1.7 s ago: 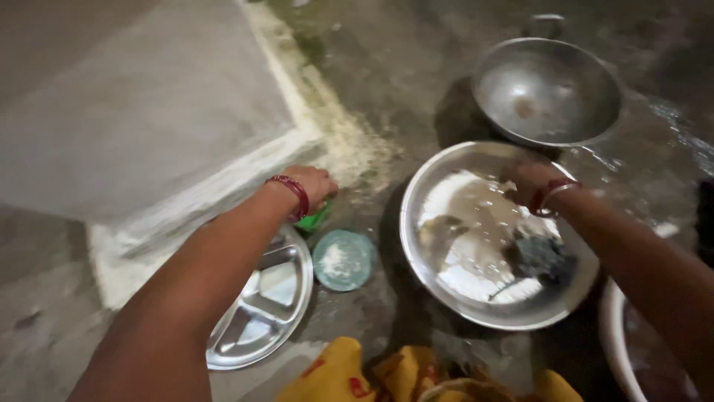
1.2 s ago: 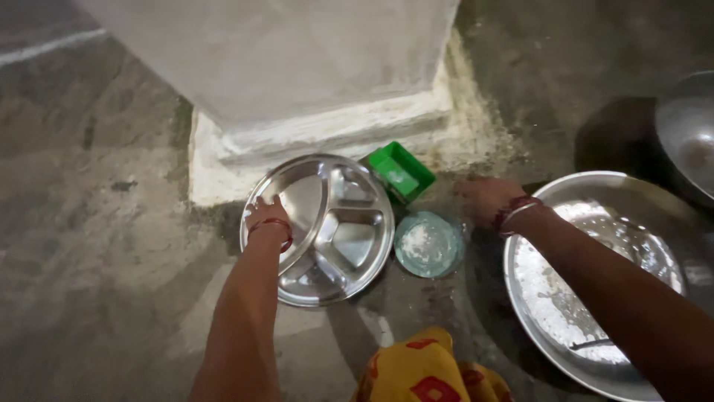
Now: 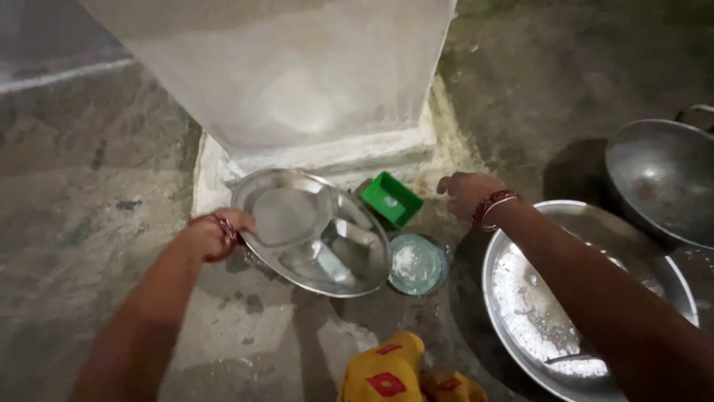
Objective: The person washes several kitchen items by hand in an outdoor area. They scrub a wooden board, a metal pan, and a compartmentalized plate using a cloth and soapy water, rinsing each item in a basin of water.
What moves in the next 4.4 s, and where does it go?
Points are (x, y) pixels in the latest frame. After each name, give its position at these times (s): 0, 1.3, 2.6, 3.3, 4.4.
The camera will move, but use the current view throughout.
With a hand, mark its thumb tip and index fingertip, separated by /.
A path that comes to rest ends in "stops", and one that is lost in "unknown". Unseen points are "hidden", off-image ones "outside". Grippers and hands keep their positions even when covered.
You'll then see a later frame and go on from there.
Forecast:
steel compartment plate: (310, 232) (563, 214) (584, 297) (585, 294) (544, 215)
dark scrubbing cloth: hidden hidden (570, 271) hidden (589, 305)
left hand: (254, 224)/(251, 225) (518, 173)/(516, 172) (561, 262)/(558, 251) (528, 230)/(515, 213) (507, 166)/(514, 153)
right hand: (451, 203)/(442, 192) (629, 336)/(627, 327) (635, 278)/(619, 287) (679, 302)/(674, 325) (588, 290)/(598, 295)

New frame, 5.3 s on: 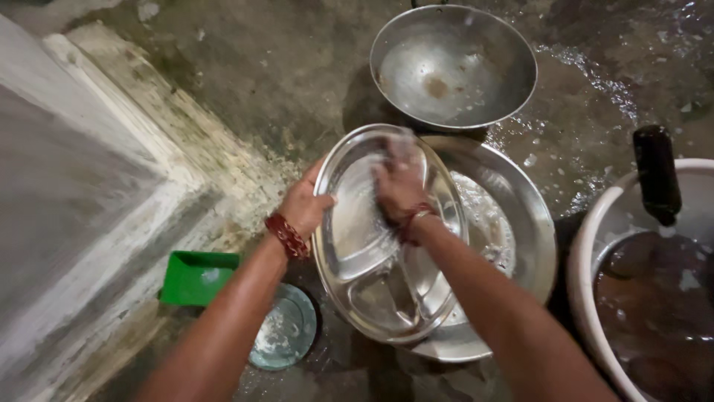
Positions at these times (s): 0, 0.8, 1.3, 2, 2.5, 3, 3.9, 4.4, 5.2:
steel compartment plate: (388, 232) (415, 226) (402, 230) (332, 176) (333, 180) (330, 184) (384, 242) (384, 249) (327, 222)
dark scrubbing cloth: (395, 156) (484, 157) (424, 138) (460, 210) (450, 226) (454, 206) (382, 191) (428, 216) (456, 229)
left hand: (334, 199)/(334, 155) (355, 207)/(371, 149) (348, 195)/(352, 156) (265, 152)/(278, 122) (272, 156)/(284, 126) (270, 161)/(280, 131) (326, 202)/(327, 176) (323, 212)/(326, 184) (267, 193)/(270, 161)
right hand: (369, 168)/(382, 134) (514, 120)/(493, 141) (436, 101)/(434, 108) (455, 203)/(451, 194) (452, 219)/(449, 211) (410, 227)/(419, 197) (344, 176)/(356, 146) (406, 189)/(420, 175) (444, 219)/(448, 222)

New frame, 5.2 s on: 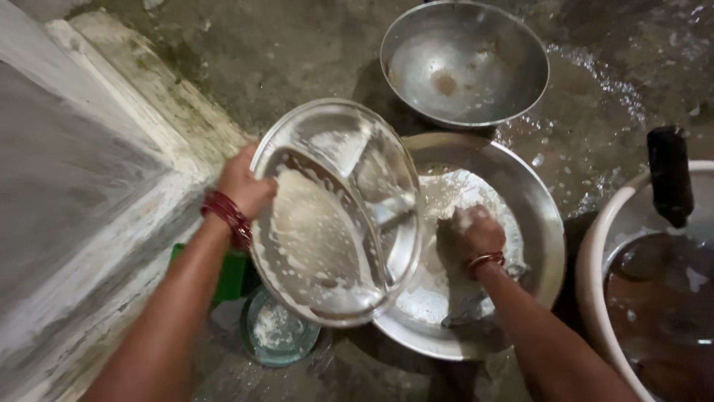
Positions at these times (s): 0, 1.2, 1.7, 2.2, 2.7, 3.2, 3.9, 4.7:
steel compartment plate: (335, 212) (402, 217) (397, 226) (394, 232) (351, 217) (343, 206) (379, 234) (408, 230)
dark scrubbing cloth: (466, 221) (460, 130) (412, 154) (406, 162) (469, 196) (459, 205) (355, 167) (385, 90)
left hand: (275, 181)/(278, 150) (348, 196)/(348, 154) (341, 186)/(348, 153) (336, 191)/(336, 164) (297, 178)/(293, 143) (281, 173)/(274, 143) (319, 195)/(314, 163) (354, 190)/(358, 159)
right hand: (454, 211)/(458, 214) (472, 92)/(468, 99) (413, 140)/(437, 121) (390, 172)/(402, 137) (473, 180)/(466, 178) (437, 227)/(442, 204) (345, 183)/(347, 158) (394, 112)/(394, 102)

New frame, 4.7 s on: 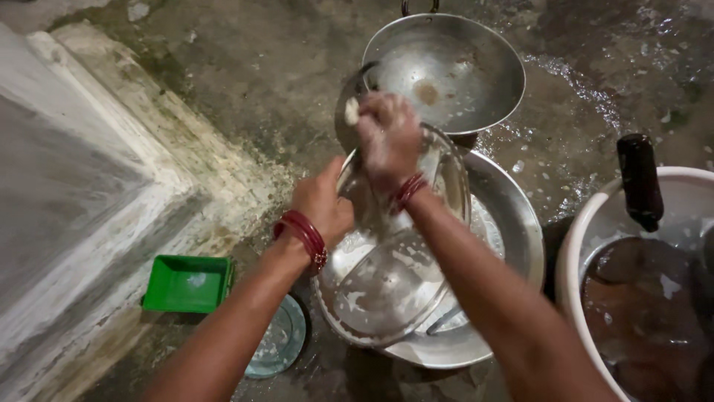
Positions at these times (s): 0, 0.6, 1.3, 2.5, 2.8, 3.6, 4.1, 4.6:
steel compartment plate: (390, 237) (407, 230) (387, 238) (398, 235) (402, 229) (395, 233) (394, 229) (409, 222)
dark scrubbing cloth: (366, 100) (444, 108) (394, 163) (373, 170) (434, 133) (408, 191) (455, 203) (471, 246)
left hand: (337, 199)/(340, 167) (365, 189)/(378, 153) (337, 191)/(344, 166) (344, 196)/(348, 165) (351, 198)/(353, 163) (343, 191)/(344, 171) (342, 196)/(336, 179) (360, 183)/(365, 158)
right hand: (375, 121)/(375, 111) (447, 101)/(442, 110) (393, 161)/(413, 145) (364, 174)/(373, 155) (428, 119)/(439, 114) (386, 185)/(415, 156) (437, 209)/(457, 183) (470, 242)/(488, 232)

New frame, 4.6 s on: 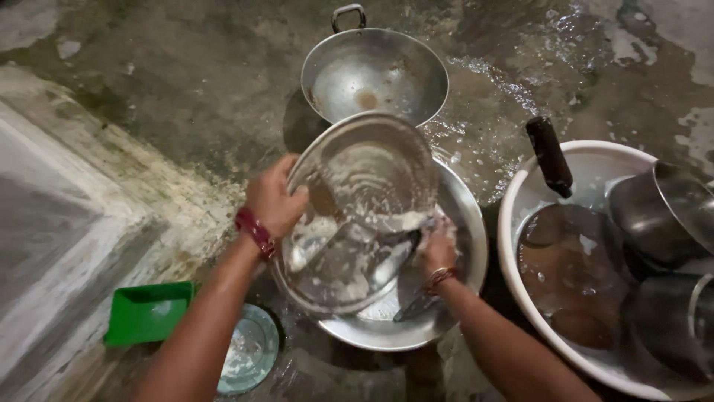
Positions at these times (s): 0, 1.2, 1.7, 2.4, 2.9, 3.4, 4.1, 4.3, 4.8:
steel compartment plate: (355, 212) (306, 215) (294, 210) (331, 219) (347, 206) (346, 211) (347, 207) (354, 202) (370, 212)
dark scrubbing cloth: (426, 232) (411, 207) (409, 195) (337, 115) (417, 134) (428, 145) (344, 151) (394, 160) (420, 111)
left hand: (306, 183)/(307, 160) (229, 160)/(234, 151) (227, 159)/(216, 167) (285, 177)/(271, 188) (321, 202)/(284, 185) (331, 196)/(290, 182) (297, 167)/(280, 178) (303, 164)/(288, 175) (334, 209)/(300, 192)
right hand: (424, 228)/(439, 217) (405, 224)/(404, 208) (389, 221)/(395, 205) (328, 129)/(328, 119) (422, 114)/(416, 111) (436, 117)/(424, 115) (331, 186)/(330, 160) (371, 199)/(374, 170) (413, 96)/(413, 109)

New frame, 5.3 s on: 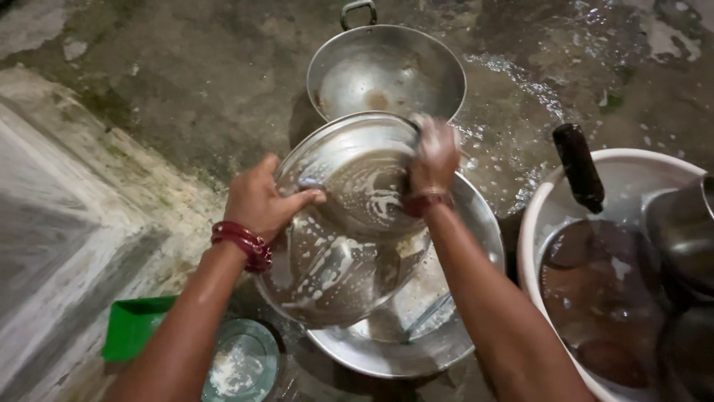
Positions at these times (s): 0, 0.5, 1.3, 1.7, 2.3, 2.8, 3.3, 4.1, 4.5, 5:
steel compartment plate: (346, 220) (342, 211) (378, 196) (361, 262) (355, 248) (360, 254) (342, 239) (352, 248) stops
dark scrubbing cloth: (422, 145) (335, 166) (488, 214) (459, 242) (374, 197) (462, 199) (401, 188) (459, 239) stops
left hand: (324, 197)/(285, 179) (304, 186)/(271, 184) (240, 167)/(259, 188) (270, 215)/(281, 207) (289, 230)/(274, 218) (295, 225)/(278, 222) (282, 200)/(261, 189) (416, 145)/(423, 131) (511, 189)/(525, 177) (528, 203)/(546, 193)
right hand: (425, 121)/(419, 117) (317, 189)/(330, 153) (498, 186)/(481, 191) (474, 198)/(459, 213) (361, 207)/(378, 203) (448, 204)/(461, 188) (403, 199)/(399, 186) (495, 211)/(504, 207) (599, 223)/(592, 215) (638, 222)/(624, 207)

